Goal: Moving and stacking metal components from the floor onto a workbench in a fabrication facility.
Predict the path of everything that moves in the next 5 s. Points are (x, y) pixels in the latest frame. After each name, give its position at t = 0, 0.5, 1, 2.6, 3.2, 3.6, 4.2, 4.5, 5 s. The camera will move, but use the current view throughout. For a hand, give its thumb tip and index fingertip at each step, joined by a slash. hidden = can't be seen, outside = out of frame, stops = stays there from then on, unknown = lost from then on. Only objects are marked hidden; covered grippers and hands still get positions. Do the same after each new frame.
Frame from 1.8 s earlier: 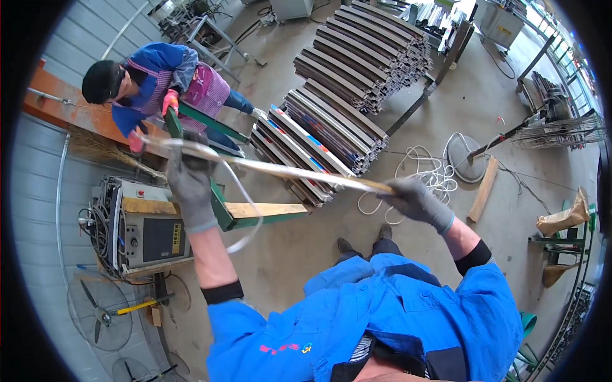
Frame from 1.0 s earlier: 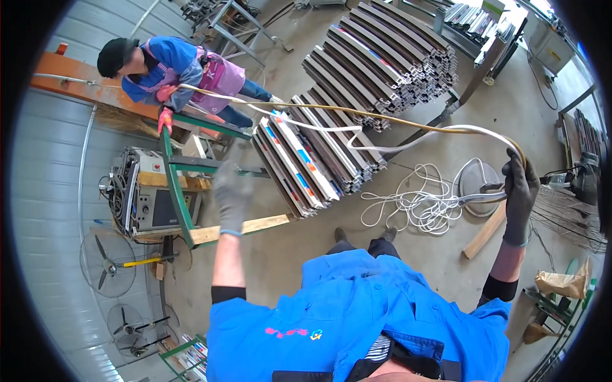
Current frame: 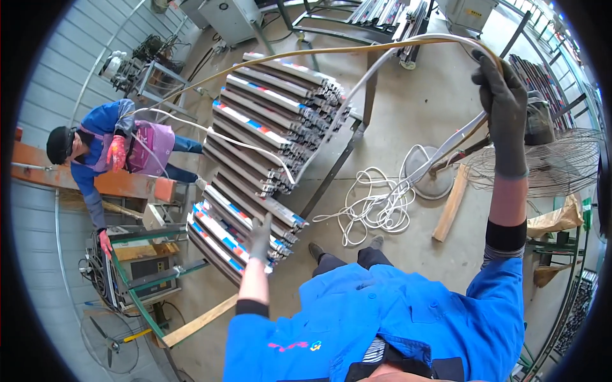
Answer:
white and brown cables: (406, 43) outside outside (402, 32) hidden hidden hidden hidden hidden
green metal cart loaded with profiles: (260, 181) (249, 204) (249, 204) (249, 204) (249, 204) (249, 204) (220, 367) (197, 381) outside
left hand: (262, 220)/(254, 220) (281, 37)/(303, 35) outside (351, 145)/(337, 142) (340, 306)/(340, 307) (360, 359)/(361, 354) (346, 380)/(347, 376) outside outside
right hand: (483, 59)/(475, 51) outside outside outside (241, 172)/(230, 165) (187, 344)/(189, 340) (171, 363)/(171, 360) (184, 379)/(185, 376) outside

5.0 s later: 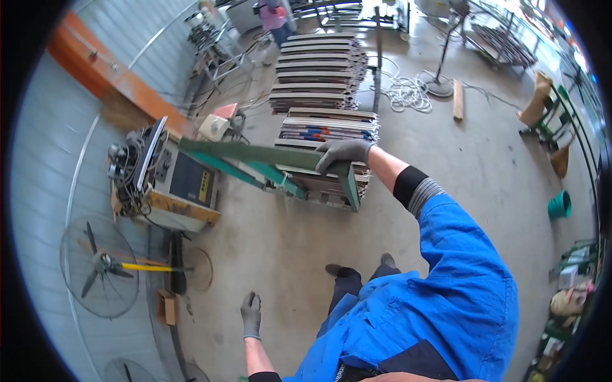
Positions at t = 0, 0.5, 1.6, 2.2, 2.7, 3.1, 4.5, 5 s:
green metal cart loaded with profiles: (320, 129) (355, 187) (235, 372) outside outside outside hidden hidden
left hand: (256, 298)/(254, 293) (294, 231)/(288, 215) (174, 358)/(177, 355) outside outside outside outside unknown
right hand: (318, 171)/(311, 165) (369, 254)/(358, 228) outside/(210, 381) outside outside unknown

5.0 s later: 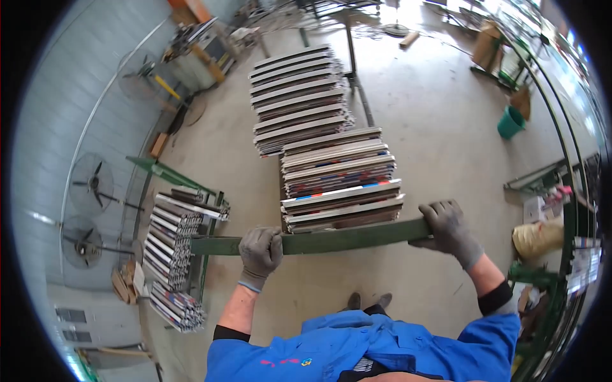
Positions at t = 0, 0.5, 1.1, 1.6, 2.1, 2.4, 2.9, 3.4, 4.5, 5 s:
green metal cart loaded with profiles: (325, 153) (327, 146) (255, 125) (243, 81) (232, 76) (237, 72) (259, 74) (267, 77) (286, 109) (286, 109)
left hand: (275, 234)/(274, 233) (275, 233)/(273, 231) (217, 179)/(216, 181) (193, 121)/(193, 128) (190, 102)/(190, 108) (190, 100)/(190, 103) (191, 106)/(181, 104) (188, 122)/(176, 116) (196, 133)/(201, 132) (323, 70)/(327, 72)
right hand: (414, 242)/(423, 210) (406, 245)/(415, 217) (330, 209)/(338, 182) (257, 137)/(268, 118) (233, 115)/(241, 101) (224, 115)/(230, 97) (236, 124)/(237, 104) (322, 140)/(327, 132) (355, 124)/(357, 123) (394, 103)/(396, 109)

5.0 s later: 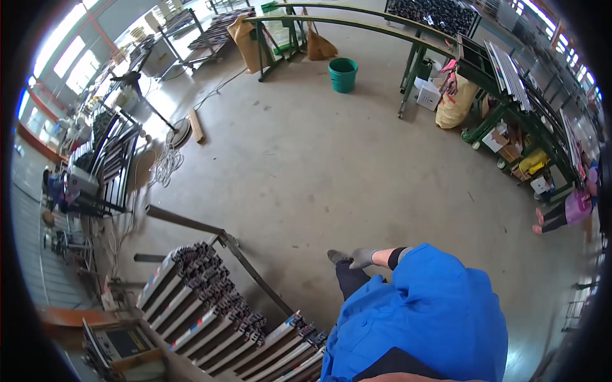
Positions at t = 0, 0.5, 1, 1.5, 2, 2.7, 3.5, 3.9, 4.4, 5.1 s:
left hand: (264, 331)/(263, 322) (257, 270)/(255, 265) (231, 316)/(235, 316) (193, 281)/(193, 282) (177, 263)/(176, 271) (178, 261)/(178, 269) (190, 254)/(194, 257) (187, 244)/(190, 244) (194, 250)/(199, 250) (202, 249)/(209, 244)
right hand: (351, 269)/(351, 263) (332, 212)/(334, 209) (240, 226)/(243, 222) (167, 245)/(174, 241) (174, 255)/(181, 253) (177, 255)/(187, 251) (170, 253)/(179, 250) (177, 255)/(177, 252) (175, 255)/(177, 251) (128, 277)/(132, 282)

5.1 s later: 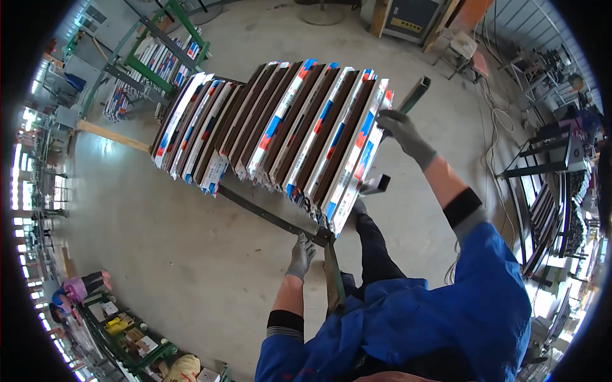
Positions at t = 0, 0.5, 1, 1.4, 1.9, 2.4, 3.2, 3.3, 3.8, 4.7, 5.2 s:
bundle of brown and white metal profiles: (357, 158) (373, 150) (368, 163) (366, 174) (367, 179) (370, 178) (375, 177) (374, 177) (369, 175) (370, 185) (308, 293)
left hand: (300, 234)/(306, 236) (315, 229)/(319, 227) (315, 221)/(325, 221) (314, 236)/(326, 233) (311, 235)/(326, 232) (314, 239)/(326, 235) (321, 243)/(329, 238) (320, 245)/(329, 240) (313, 238)/(328, 231) (278, 268)/(284, 255) (272, 381)/(273, 369)
right hand: (381, 119)/(379, 114) (383, 82)/(388, 83) (383, 89)/(382, 95) (388, 103)/(383, 105) (386, 100)/(387, 106) (386, 97)/(388, 104) (386, 97)/(388, 104) (384, 100)/(387, 107) (384, 102)/(387, 110) (386, 55)/(386, 66) (307, 121)/(305, 133)

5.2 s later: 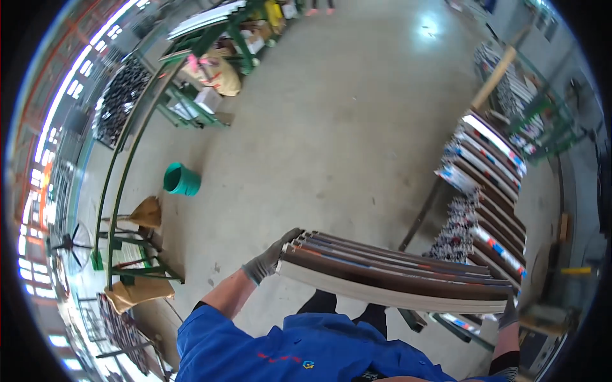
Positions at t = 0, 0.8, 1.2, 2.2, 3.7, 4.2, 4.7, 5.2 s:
bundle of brown and white metal profiles: (392, 279) (277, 204) (219, 182) (144, 118) (140, 112) (146, 112) (151, 115) (156, 131)
left hand: (295, 231)/(311, 235) (193, 236)/(206, 235) (170, 226)/(178, 225) (114, 132)/(122, 134) (126, 116)/(129, 118) (131, 116)/(132, 123) stops
right hand: (513, 287)/(503, 282) (373, 137)/(366, 145) (280, 113)/(280, 119) (189, 81)/(186, 89) (164, 97)/(165, 103) (162, 98)/(164, 104) (173, 106)/(175, 111) (186, 89)/(187, 92)

